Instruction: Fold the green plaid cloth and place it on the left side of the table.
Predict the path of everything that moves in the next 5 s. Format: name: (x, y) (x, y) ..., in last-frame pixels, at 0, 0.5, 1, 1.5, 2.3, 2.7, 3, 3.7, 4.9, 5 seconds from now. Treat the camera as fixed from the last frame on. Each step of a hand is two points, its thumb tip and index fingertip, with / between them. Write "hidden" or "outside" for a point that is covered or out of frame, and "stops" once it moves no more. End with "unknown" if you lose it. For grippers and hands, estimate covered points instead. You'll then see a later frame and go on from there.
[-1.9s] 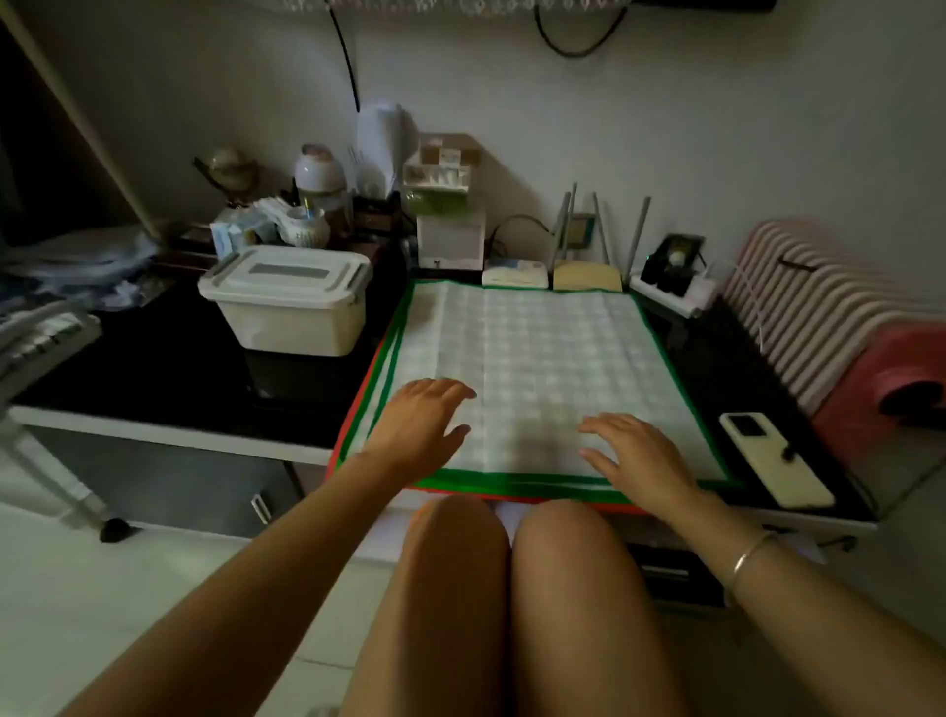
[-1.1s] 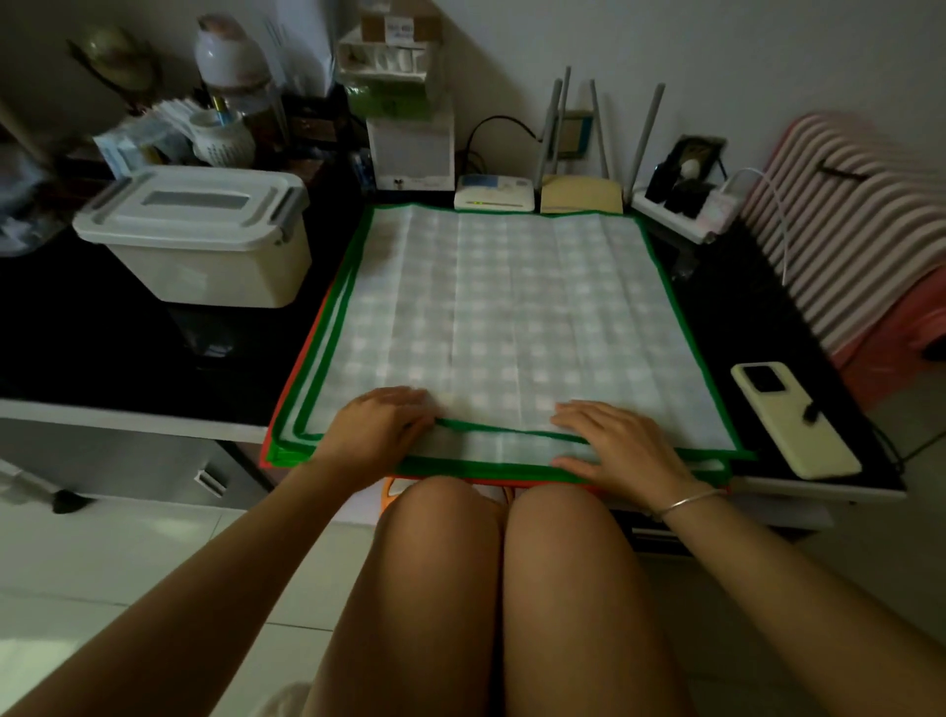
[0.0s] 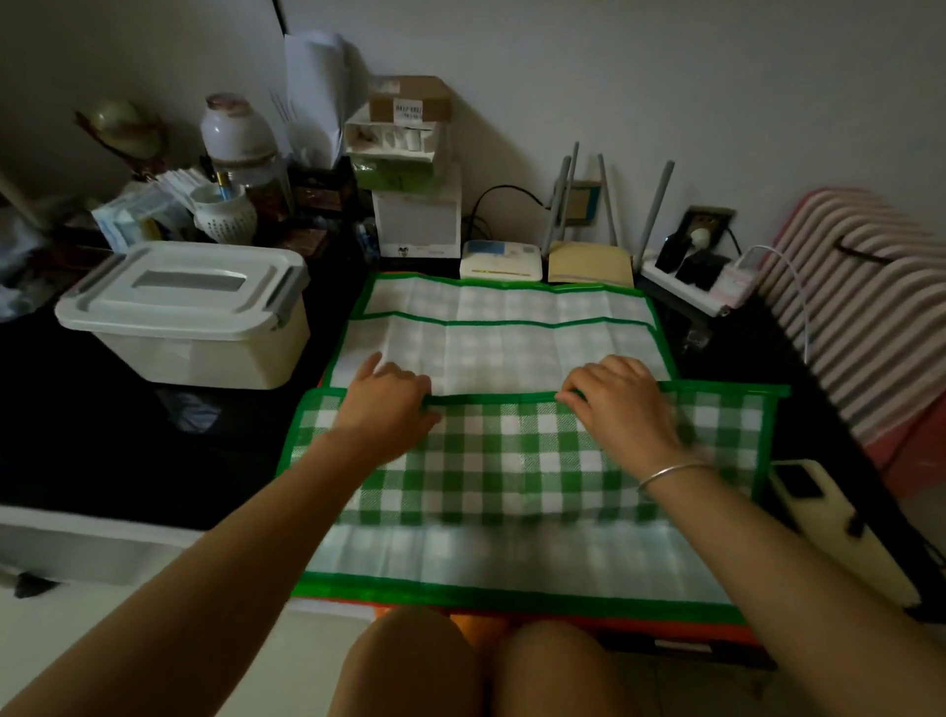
green plaid cloth: (517, 414) (504, 415) (500, 417) (500, 418) (502, 415) (498, 416) (509, 408) (502, 471) (506, 475) (510, 473)
left hand: (443, 406)/(429, 401) (459, 448)/(450, 403) (460, 453)/(446, 407) (434, 441)/(427, 409) (533, 503)/(513, 415) (532, 502)/(513, 416) (530, 496)/(490, 420) (467, 525)/(468, 479) (506, 529)/(479, 427) (507, 529)/(480, 428)
right hand: (562, 395)/(576, 397) (549, 406)/(557, 410) (547, 407)/(553, 404) (568, 449)/(580, 408) (541, 375)/(548, 349) (497, 354)/(508, 305) (524, 326)/(527, 320) (530, 533)/(529, 512) (507, 460)/(504, 442) (493, 457)/(495, 415)

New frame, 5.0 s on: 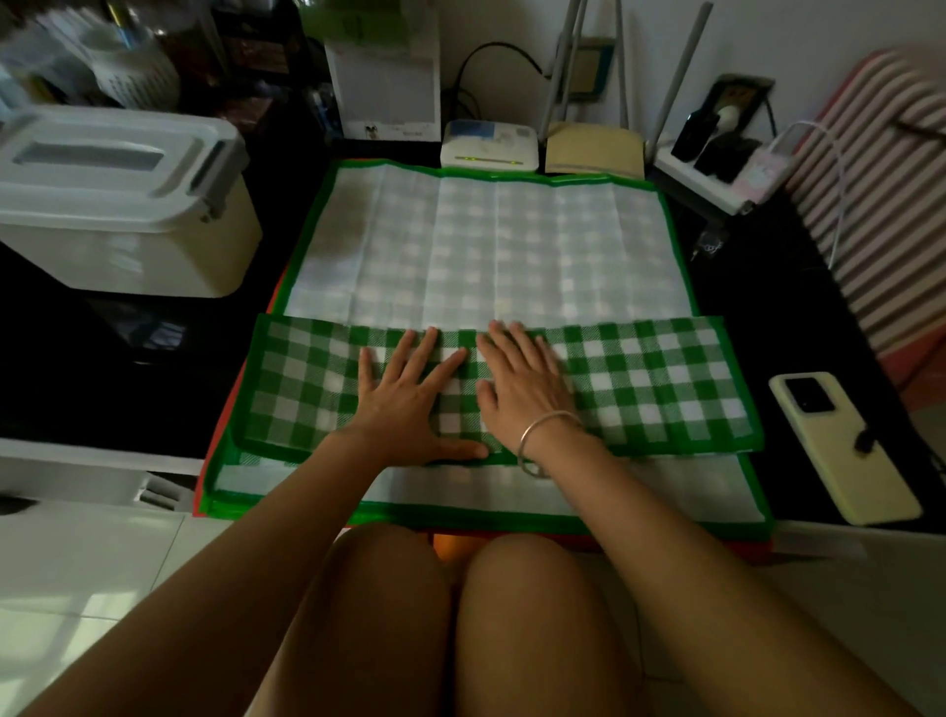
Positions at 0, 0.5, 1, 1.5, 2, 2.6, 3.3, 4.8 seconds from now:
green plaid cloth: (495, 390) (496, 392) (496, 395) (497, 392) (499, 393) (515, 419) (517, 391) (519, 388)
left hand: (491, 450)/(462, 341) (488, 448)/(466, 341) (366, 365)/(314, 329) (461, 456)/(448, 430) (435, 455)/(449, 440) (465, 417)/(449, 423) (472, 356)/(454, 351) (492, 360)/(484, 322)
right hand: (477, 373)/(480, 327) (518, 348)/(551, 302) (487, 369)/(503, 320) (497, 371)/(508, 318) (538, 463)/(532, 445) (547, 404)/(545, 419) (545, 362)/(562, 367) (513, 384)/(511, 344)

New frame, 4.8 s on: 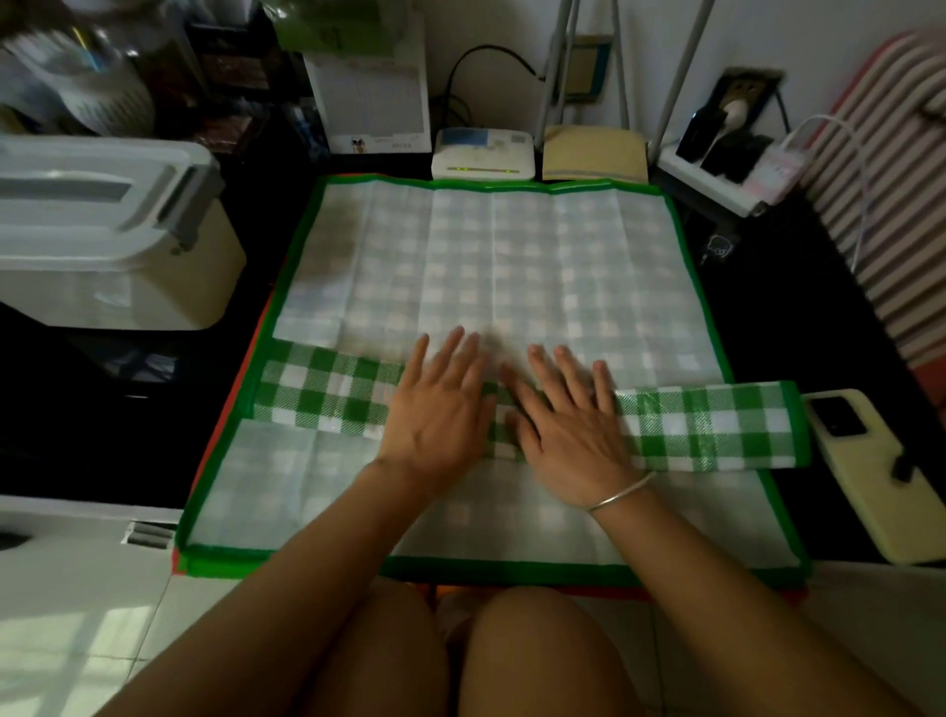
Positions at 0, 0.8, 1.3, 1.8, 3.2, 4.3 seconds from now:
green plaid cloth: (520, 417) (520, 416) (517, 419) (518, 418) (566, 412) (448, 437)
left hand: (490, 389)/(481, 346) (506, 444)/(508, 379) (494, 432)/(504, 382) (495, 432)/(505, 378) (588, 461)/(560, 386) (336, 436)/(302, 412)
right hand: (513, 413)/(510, 368) (514, 415)/(513, 374) (576, 446)/(568, 378) (668, 384)/(688, 346) (641, 374)/(639, 365) (450, 454)/(458, 440)

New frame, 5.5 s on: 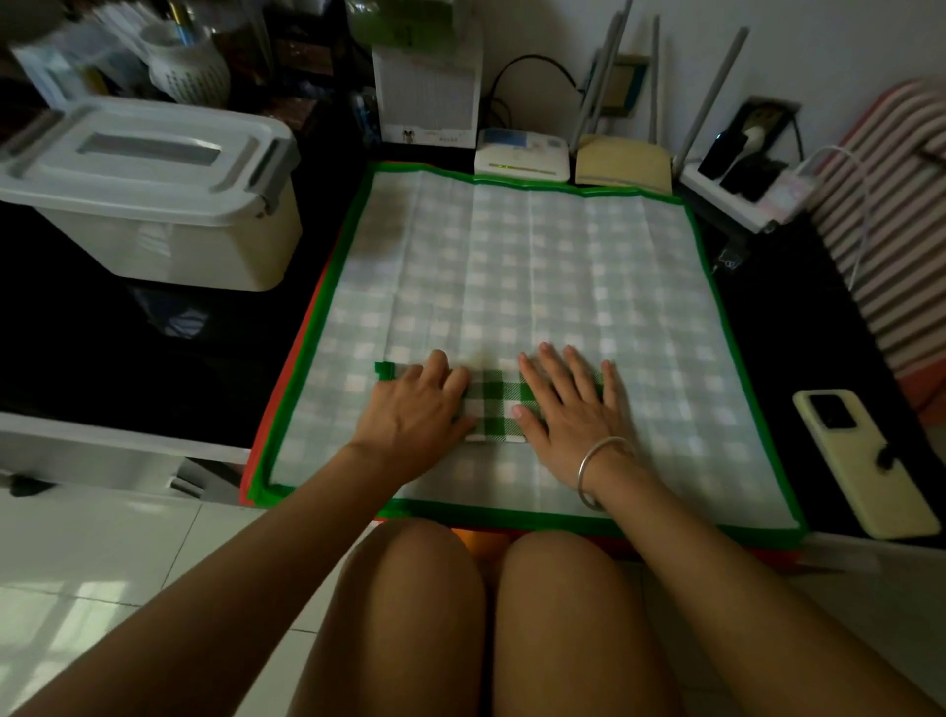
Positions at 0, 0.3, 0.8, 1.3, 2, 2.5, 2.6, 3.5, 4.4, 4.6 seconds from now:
green plaid cloth: (497, 405) (498, 405) (501, 403) (441, 398) (418, 404) (425, 409) (415, 400) (225, 242) (232, 215) (219, 207)
white lidded plastic storage box: (155, 189) (155, 189) (155, 189) (155, 189) (155, 189) (155, 189) (155, 189) (43, 175) (36, 169) (36, 169)
left hand: (480, 403)/(470, 361) (488, 415)/(493, 367) (499, 424)/(495, 356) (445, 387)/(453, 357) (381, 398)/(362, 393) (382, 391)/(355, 381) (378, 355)/(341, 328) (171, 254)/(141, 189) (162, 237)/(171, 200) (191, 282)/(199, 251)
right hand: (520, 402)/(527, 349) (530, 390)/(543, 334) (595, 364)/(589, 387) (408, 352)/(435, 367) (418, 408)/(410, 390) (458, 397)/(454, 357) (450, 388)/(447, 352) (248, 249)/(278, 246) (225, 229)/(276, 255) (198, 230)/(264, 254)

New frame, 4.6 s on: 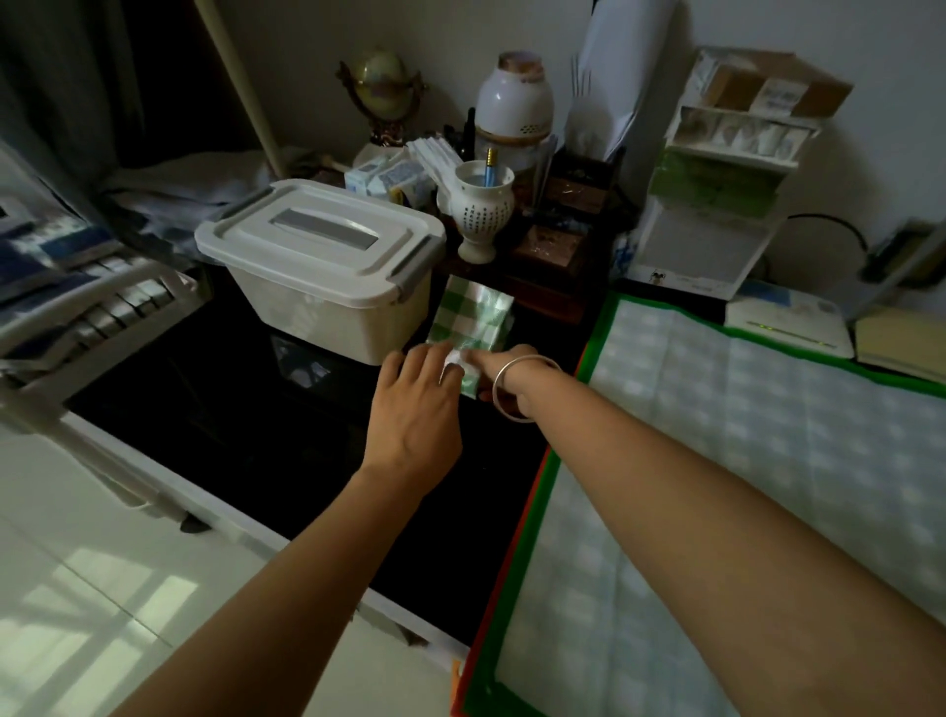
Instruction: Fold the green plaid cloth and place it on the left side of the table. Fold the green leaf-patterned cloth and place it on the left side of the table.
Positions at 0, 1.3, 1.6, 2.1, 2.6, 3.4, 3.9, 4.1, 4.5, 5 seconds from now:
green plaid cloth: (470, 328) (445, 332) stops
green plaid cloth: (761, 488) (761, 488) (761, 488) (742, 501) (722, 527) (702, 523) (707, 522) (711, 519) (711, 514) (714, 507)
left hand: (441, 411)/(449, 375) outside/(765, 664) outside/(769, 697) outside/(789, 685) (841, 693)/(781, 688) (835, 596)/(811, 529) (806, 652)/(789, 556) (800, 649)/(784, 555) (824, 655)/(788, 551) (635, 558)/(627, 480)
right hand: (445, 346)/(485, 372) outside/(799, 649) outside outside outside outside (944, 641)/outside outside/(840, 616) outside/(879, 625) outside/(883, 624)

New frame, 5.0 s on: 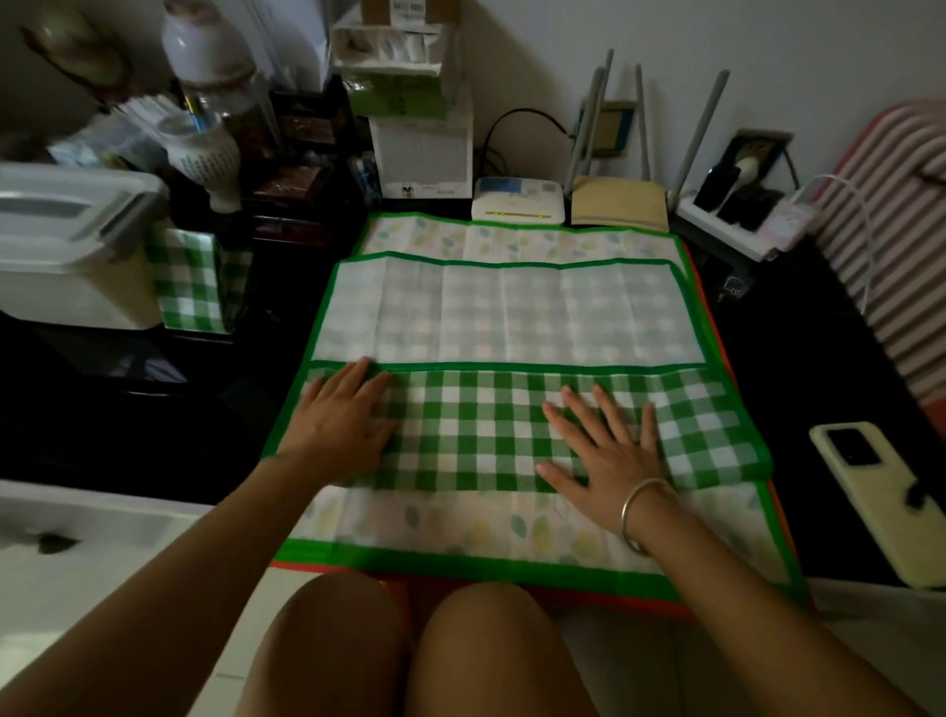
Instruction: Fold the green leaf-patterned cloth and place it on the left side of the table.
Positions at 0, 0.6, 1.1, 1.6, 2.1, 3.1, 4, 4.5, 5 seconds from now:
green plaid cloth: (514, 373) (497, 371) (491, 374) (496, 377) (493, 379) (497, 370) (486, 410) (496, 432) (498, 434)
left hand: (395, 414)/(386, 360) (530, 432)/(503, 362) (529, 442)/(499, 366) (526, 432)/(500, 361) (545, 438)/(522, 388) (534, 441)/(523, 378) (432, 427)/(408, 393) (460, 502)/(468, 465) (455, 496)/(457, 486)
right hand: (541, 460)/(549, 397) (591, 449)/(587, 394) (654, 424)/(657, 383) (553, 402)/(550, 358) (549, 369)/(545, 365) (528, 271)/(536, 256) (529, 342)/(536, 341) (526, 516)/(518, 473) (526, 514)/(523, 508)

